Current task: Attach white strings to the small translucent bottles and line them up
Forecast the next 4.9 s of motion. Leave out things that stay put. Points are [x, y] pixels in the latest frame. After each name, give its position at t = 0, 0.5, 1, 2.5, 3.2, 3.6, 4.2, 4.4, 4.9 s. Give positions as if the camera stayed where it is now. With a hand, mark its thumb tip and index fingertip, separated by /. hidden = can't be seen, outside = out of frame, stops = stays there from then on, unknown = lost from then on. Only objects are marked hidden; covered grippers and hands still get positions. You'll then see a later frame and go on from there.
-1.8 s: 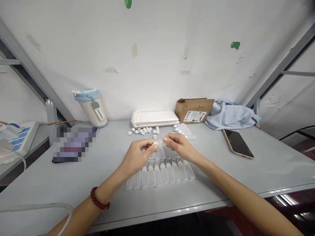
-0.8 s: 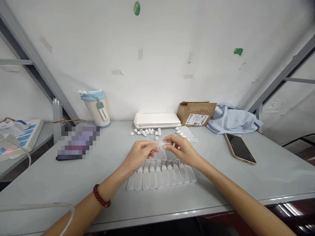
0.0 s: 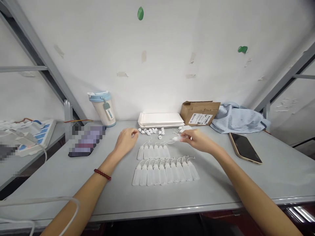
small translucent bottle: [179, 138] [194, 140] [194, 143] [194, 141] stops
small translucent bottle: [166, 151] [166, 151] [166, 151] [166, 151] [166, 151] [167, 153] [170, 150] [171, 145] [167, 151]
white nozzle cap: hidden hidden hidden hidden [137, 136] [143, 135] [152, 141] [155, 141] [161, 140]
left hand: [138, 133]/[140, 135] [138, 135]/[140, 134] [138, 135]/[139, 134] [137, 137]/[139, 137] [136, 137]/[138, 135] [145, 137]/[144, 135] [155, 139]/[152, 139] [158, 140]/[156, 139] [162, 141]/[162, 139]
right hand: [181, 139]/[182, 140] [196, 141]/[199, 142] [197, 144]/[196, 144] [196, 144]/[201, 141] [179, 138]/[182, 143] [170, 151]/[167, 153] [169, 149]/[167, 151] [170, 145]/[167, 144] [167, 156]/[163, 154]

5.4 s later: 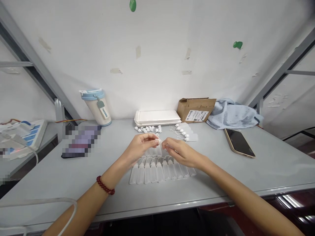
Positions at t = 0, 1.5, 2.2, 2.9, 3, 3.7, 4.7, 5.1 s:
left hand: [159, 141]/[160, 140] [164, 145]/[163, 147] [163, 143]/[162, 148] [160, 138]/[159, 149] [161, 139]/[159, 150] [164, 143]/[162, 148] [163, 142]/[161, 150] [164, 143]/[161, 151]
right hand: [169, 148]/[164, 151] [167, 143]/[165, 143] [168, 142]/[165, 142] [167, 145]/[164, 139] [167, 144]/[163, 139] [169, 140]/[164, 143] stops

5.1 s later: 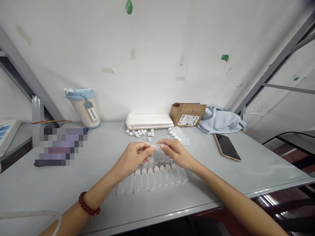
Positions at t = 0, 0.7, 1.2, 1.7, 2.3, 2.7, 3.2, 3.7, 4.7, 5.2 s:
small translucent bottle: [158, 147] [157, 146] [169, 133] [186, 126] [182, 132] [182, 132] [183, 131] [183, 131] hidden hidden
small translucent bottle: hidden hidden [150, 155] [150, 155] [150, 155] [150, 155] [150, 155] [150, 155] [156, 151] [159, 147]
white nozzle cap: [153, 147] [153, 146] [163, 132] [180, 125] [176, 132] [177, 132] [177, 130] [178, 131] hidden hidden
white nozzle cap: hidden hidden hidden [131, 134] [131, 134] [131, 134] [126, 136] [126, 138] [142, 140] [149, 141]
left hand: [156, 148]/[153, 156] [154, 146]/[152, 149] [125, 136]/[129, 131] [125, 137]/[130, 134] [125, 137]/[130, 136] [126, 137]/[130, 134] [125, 137]/[130, 135] [125, 138]/[128, 135] [145, 140]/[145, 138] [152, 141]/[149, 139]
right hand: [160, 145]/[155, 148] [160, 142]/[164, 151] [169, 132]/[167, 134] [185, 127]/[183, 125] [183, 134]/[180, 132] [182, 135]/[179, 132] [182, 133]/[179, 130] [182, 132]/[181, 128] [157, 152]/[151, 154] [159, 150]/[155, 151]

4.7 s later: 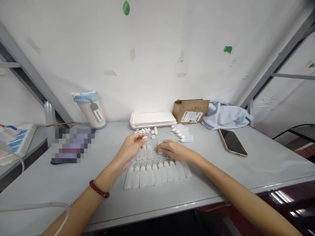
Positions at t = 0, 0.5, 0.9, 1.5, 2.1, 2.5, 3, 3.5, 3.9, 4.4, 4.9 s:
small translucent bottle: [160, 149] [163, 144] [159, 146] [159, 144] [161, 144] [160, 145] [163, 146] [161, 144] [161, 142] [161, 143] [162, 145]
white nozzle cap: [145, 138] [152, 138] [154, 139] [152, 143] [154, 143] [156, 145] stops
left hand: [149, 138]/[148, 136] [155, 139]/[152, 137] [156, 140]/[155, 138] [153, 142]/[153, 146] [157, 142]/[156, 144] [156, 141]/[153, 154] [159, 144]/[158, 149] [158, 141]/[155, 152] [158, 139]/[153, 151] [157, 140]/[156, 150] [157, 142]/[155, 152]
right hand: [161, 149]/[155, 152] [162, 147]/[159, 148] [164, 149]/[158, 152] [170, 145]/[160, 149] [167, 146]/[161, 150] [166, 147]/[161, 150] [163, 145]/[164, 143] [163, 145]/[164, 144] [164, 142]/[163, 139] [162, 143]/[164, 143] [163, 144]/[164, 146]

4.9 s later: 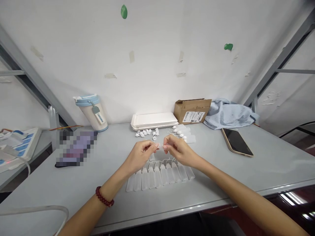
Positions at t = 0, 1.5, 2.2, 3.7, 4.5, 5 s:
small translucent bottle: [163, 146] [164, 144] [190, 125] [189, 128] hidden hidden
small translucent bottle: [190, 172] [190, 172] [190, 172] [190, 172] [192, 169] [175, 140]
white nozzle cap: [158, 146] [158, 144] [185, 124] [182, 127] hidden hidden
white nozzle cap: hidden hidden hidden [145, 133] [153, 142] [155, 141]
left hand: [158, 143]/[156, 154] [157, 144]/[159, 148] [148, 137]/[155, 136] [147, 135]/[144, 135] [156, 144]/[154, 142] [156, 143]/[157, 142]
right hand: [164, 146]/[165, 148] [166, 144]/[164, 148] [188, 125]/[185, 127] [187, 127]/[191, 127] [187, 170]/[199, 169] [173, 141]/[180, 145]

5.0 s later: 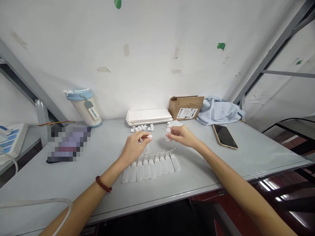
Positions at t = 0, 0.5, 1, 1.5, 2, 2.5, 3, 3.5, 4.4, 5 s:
small translucent bottle: [169, 134] [161, 140] [160, 139] [158, 141] [158, 142] [158, 140] stops
white nozzle cap: [150, 136] [155, 139] [153, 138] [152, 141] [152, 143] [152, 140] stops
left hand: [151, 138]/[152, 137] [155, 142]/[157, 140] [154, 137]/[151, 145] [155, 138]/[145, 150] [156, 144]/[152, 145] [154, 136]/[149, 149] [157, 140]/[154, 145] [154, 135]/[151, 146] [154, 142]/[151, 147] [155, 138]/[152, 147]
right hand: [167, 135]/[173, 140] [159, 143]/[155, 139] [159, 142]/[157, 137] [161, 141]/[158, 138] [159, 142]/[157, 140] [159, 140]/[157, 138] [159, 139]/[158, 141] [160, 137]/[158, 138] [160, 138]/[161, 144] [160, 138]/[159, 143]

